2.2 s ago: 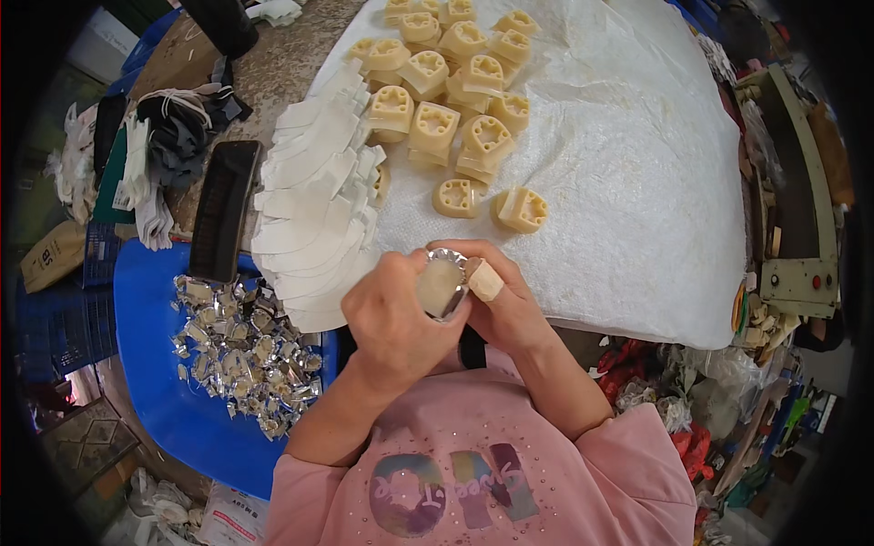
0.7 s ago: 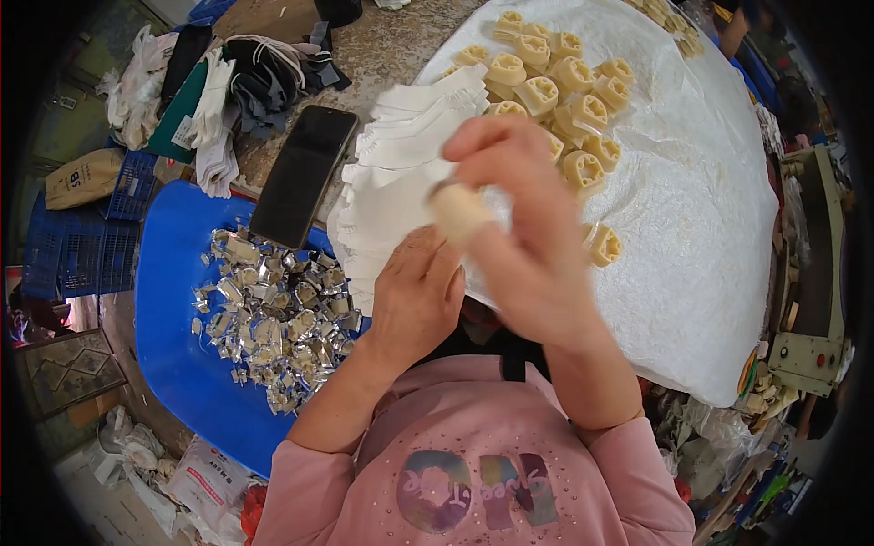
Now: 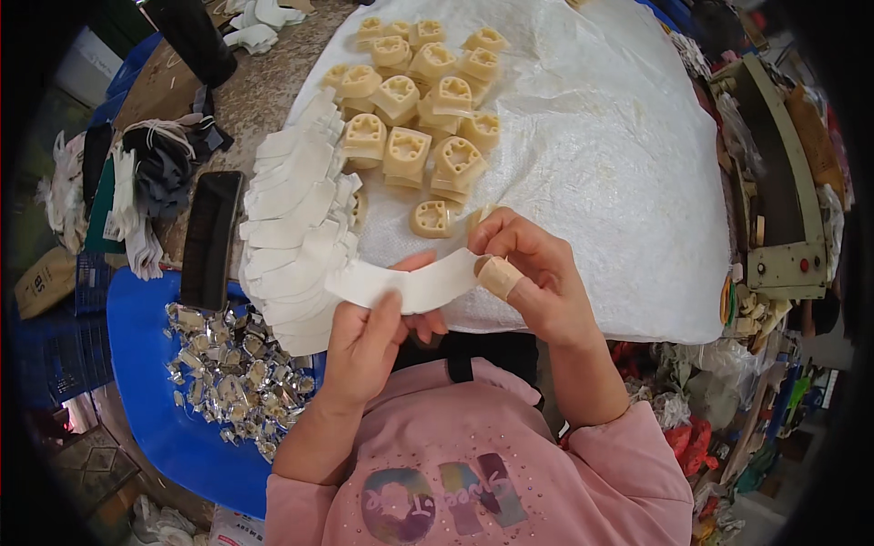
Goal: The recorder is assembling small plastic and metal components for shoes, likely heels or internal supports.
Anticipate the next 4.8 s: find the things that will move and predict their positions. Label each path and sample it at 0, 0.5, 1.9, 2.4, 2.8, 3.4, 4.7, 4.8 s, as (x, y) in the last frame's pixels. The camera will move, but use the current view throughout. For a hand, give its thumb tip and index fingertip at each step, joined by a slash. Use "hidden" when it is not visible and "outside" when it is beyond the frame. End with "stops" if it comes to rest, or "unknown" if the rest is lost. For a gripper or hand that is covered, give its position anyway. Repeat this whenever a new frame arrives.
beige plastic shoe heel: (479, 218) (477, 219) (438, 314) (430, 296) (425, 290) (446, 325) (442, 307) (438, 305)
white-backed silver foil strip: (406, 284) (468, 253) (386, 295) (393, 291) (407, 297) (428, 314) (444, 298) (442, 297)
left hand: (396, 293)/(426, 260) (452, 271)/(460, 230) (392, 299)/(421, 274) (373, 297)/(388, 274) (404, 303)/(406, 285) (429, 310)/(424, 306) (428, 331)/(429, 330) (418, 324)/(423, 322)
right hand: (482, 278)/(485, 267) (503, 249)/(494, 211) (450, 304)/(451, 295) (451, 302)/(440, 293) (456, 312)/(440, 300) (448, 324)/(439, 315) (465, 308)/(438, 296) (461, 305)/(437, 293)

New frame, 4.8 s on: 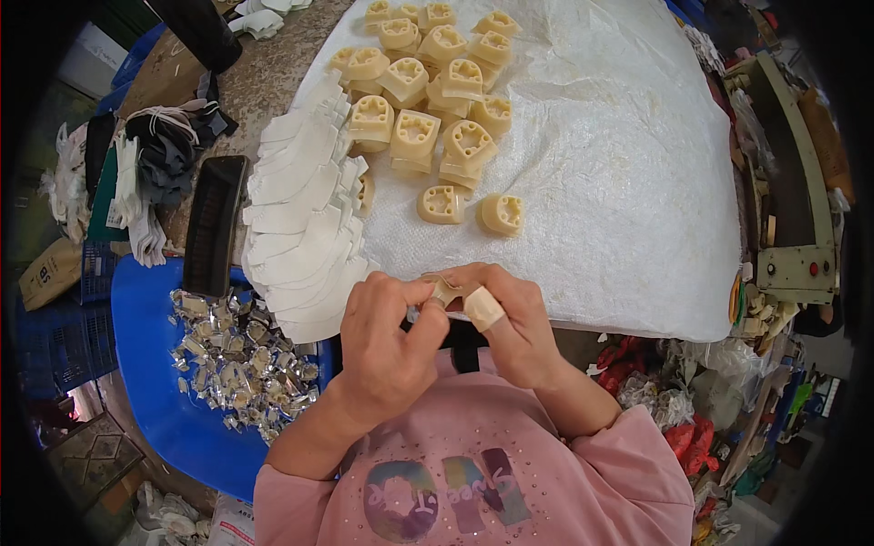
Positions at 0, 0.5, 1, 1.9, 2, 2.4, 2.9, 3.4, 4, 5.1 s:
beige plastic shoe heel: (445, 293) (444, 327) (450, 294) (453, 296) (457, 290) (440, 309) (441, 316) (422, 292) (440, 298) (439, 298)
white-backed silver foil strip: (449, 285) (433, 318) (432, 283) (434, 297) (434, 297) (433, 290) (437, 301) (407, 282) (433, 320) (455, 314)
left hand: (425, 313)/(430, 311) (440, 328)/(435, 336) (437, 299)/(428, 284) (442, 333)/(445, 314) (416, 321)/(422, 256) (424, 307)/(431, 247) (427, 317)/(425, 247) (384, 281)/(407, 228) (442, 316)/(430, 266) (456, 298)/(413, 282)
right hand: (469, 294)/(444, 281) (447, 317)/(434, 270) (453, 287)/(451, 273) (466, 303)/(458, 247) (464, 304)/(466, 248) (445, 306)/(436, 265) (435, 308)/(414, 284) (436, 289)/(412, 262) (477, 260)/(454, 275) (465, 260)/(437, 260)

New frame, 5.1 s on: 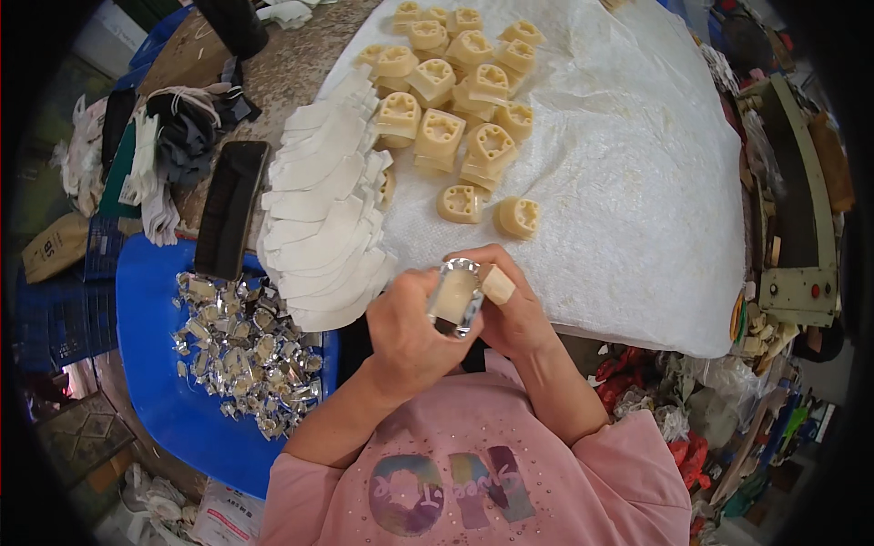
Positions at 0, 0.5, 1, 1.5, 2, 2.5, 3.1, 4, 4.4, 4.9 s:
beige plastic shoe heel: (455, 295) (322, 299) hidden hidden hidden hidden hidden hidden hidden hidden
white-backed silver foil strip: (470, 311) (329, 277) hidden hidden hidden hidden hidden hidden hidden hidden
white-backed silver foil strip: hidden hidden hidden (354, 267) (344, 217) (324, 223) (405, 284) (546, 209) (531, 218) (433, 258)
white-backed silver foil strip: hidden hidden hidden hidden hidden hidden (380, 231) (355, 247) (327, 236) (327, 236)
left hand: (471, 296)/(432, 277) (342, 305)/(304, 280) (295, 300)/(262, 260) (351, 277)/(329, 200) (327, 260)/(264, 200) (316, 239)/(302, 217) (402, 266)/(393, 280) (324, 269)/(306, 212) (323, 283)/(287, 215) (420, 264)/(446, 246)
right hand: (483, 260)/(456, 257) (413, 262)/(407, 231) (383, 219)/(378, 202) (381, 286)/(383, 276) (424, 182)/(423, 182) (472, 223)/(467, 209) (429, 283)/(407, 255) (555, 244)/(556, 221) (541, 256)/(542, 229) (475, 296)/(470, 254)

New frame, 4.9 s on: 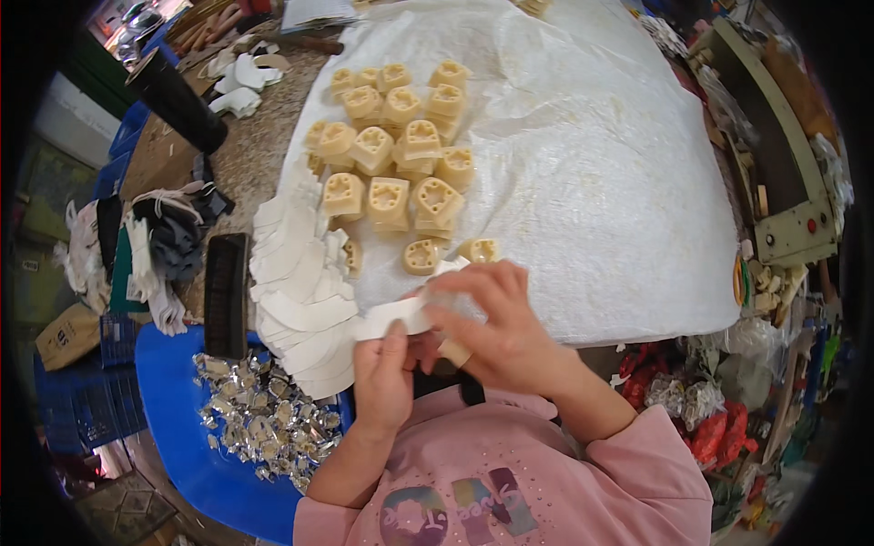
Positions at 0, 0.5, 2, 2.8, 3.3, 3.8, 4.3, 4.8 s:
beige plastic shoe heel: (479, 253) (477, 252) (444, 346) (437, 332) (435, 328) (454, 343) (458, 367) (417, 347)
white-backed silver foil strip: (406, 313) (460, 293) (393, 328) (403, 326) (415, 339) (435, 335) (441, 325) (448, 315)
left hand: (396, 319)/(419, 297) (443, 317)/(457, 285) (388, 336)/(419, 311) (398, 337)/(414, 308) (415, 339)/(419, 320) (421, 344)/(422, 319) (446, 351)/(432, 358) (419, 360)/(414, 363)
right hand: (452, 338)/(434, 304) (483, 284)/(487, 245) (456, 339)/(457, 326) (456, 332)/(448, 322) (469, 349)/(450, 337) (458, 344)/(449, 337) (470, 362)/(452, 359) (464, 351)/(455, 328)

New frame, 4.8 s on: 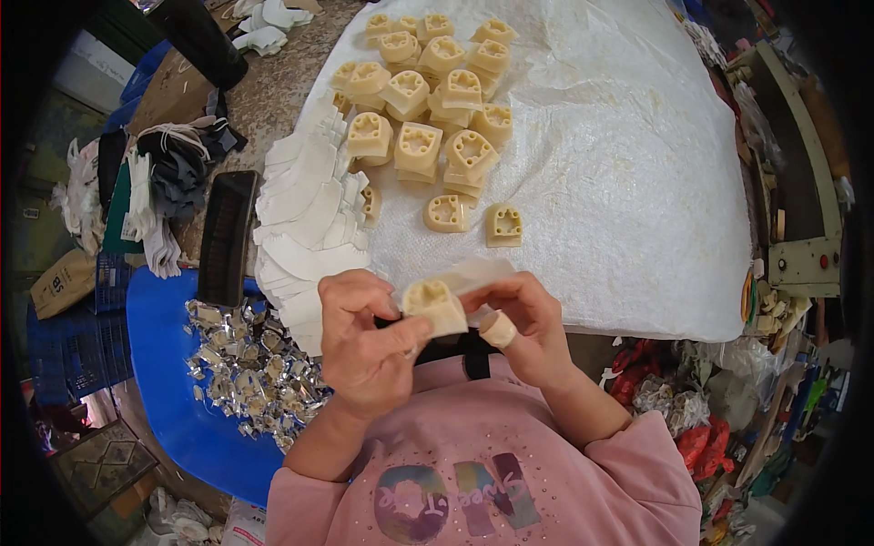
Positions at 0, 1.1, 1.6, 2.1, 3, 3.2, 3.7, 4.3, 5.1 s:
beige plastic shoe heel: (434, 307) (463, 341) (467, 305) (472, 310) (446, 311) (459, 321) (450, 324) (437, 298) (452, 315)
white-backed silver foil strip: (467, 276) (461, 331) (446, 289) (455, 302) (440, 288) (455, 297) (434, 309) (421, 288) (443, 333)
left hand: (430, 323)/(426, 325) (457, 340)/(449, 349) (446, 303)/(438, 290) (462, 308)/(455, 300) (440, 311)/(437, 250) (445, 316)/(440, 247) (423, 306)/(417, 260) (369, 289)/(410, 227) (450, 324)/(450, 276)
right hand: (479, 317)/(471, 292) (472, 346)/(450, 289) (470, 298)/(457, 270) (465, 300)/(471, 288) (453, 326)/(452, 275) (469, 305)/(449, 278) (437, 328)/(416, 312) (453, 297)/(426, 266) (462, 290)/(464, 292)

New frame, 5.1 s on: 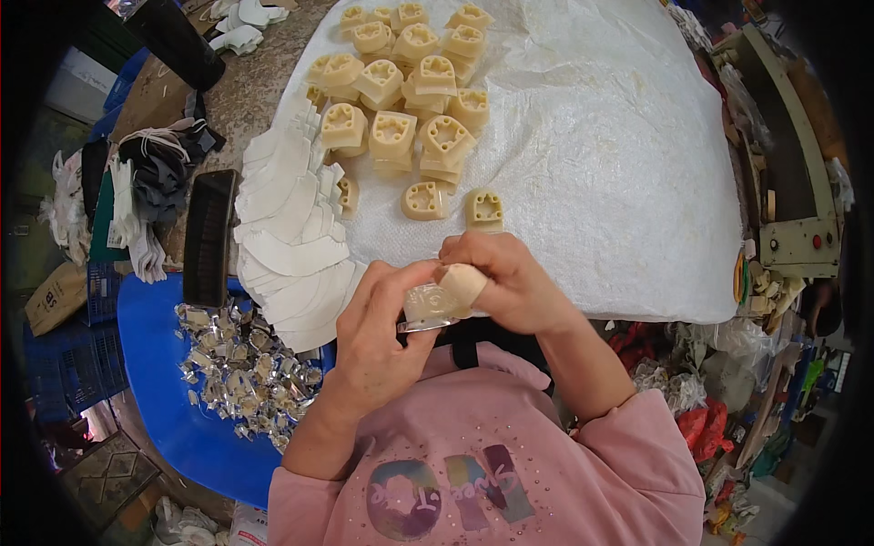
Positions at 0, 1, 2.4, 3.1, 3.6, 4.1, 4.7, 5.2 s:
beige plastic shoe heel: (434, 304) (423, 291) hidden hidden hidden hidden hidden hidden
beige plastic shoe heel: (485, 210) (485, 210) (485, 210) (488, 228) (438, 294) (431, 284) (419, 277) (451, 308)
white-backed silver foil strip: (426, 324) (420, 264) hidden hidden hidden hidden hidden hidden
white-backed silver foil strip: (294, 255) (294, 255) (340, 278) (378, 258) (371, 272) (382, 282) (404, 286) (427, 298)
left hand: (434, 315)/(431, 265) (440, 286)/(401, 273) (343, 285)/(388, 266) (364, 268)/(392, 233) (383, 284)/(420, 252) (383, 299)/(402, 262) (398, 292)/(404, 265) (422, 301)/(419, 293)
right hand: (443, 278)/(446, 281) (434, 271)/(413, 263) (424, 278)/(405, 263) (500, 244)/(491, 203) (443, 289)/(446, 274) (444, 275)/(442, 263) (451, 297)/(431, 281) (451, 307)/(440, 298)

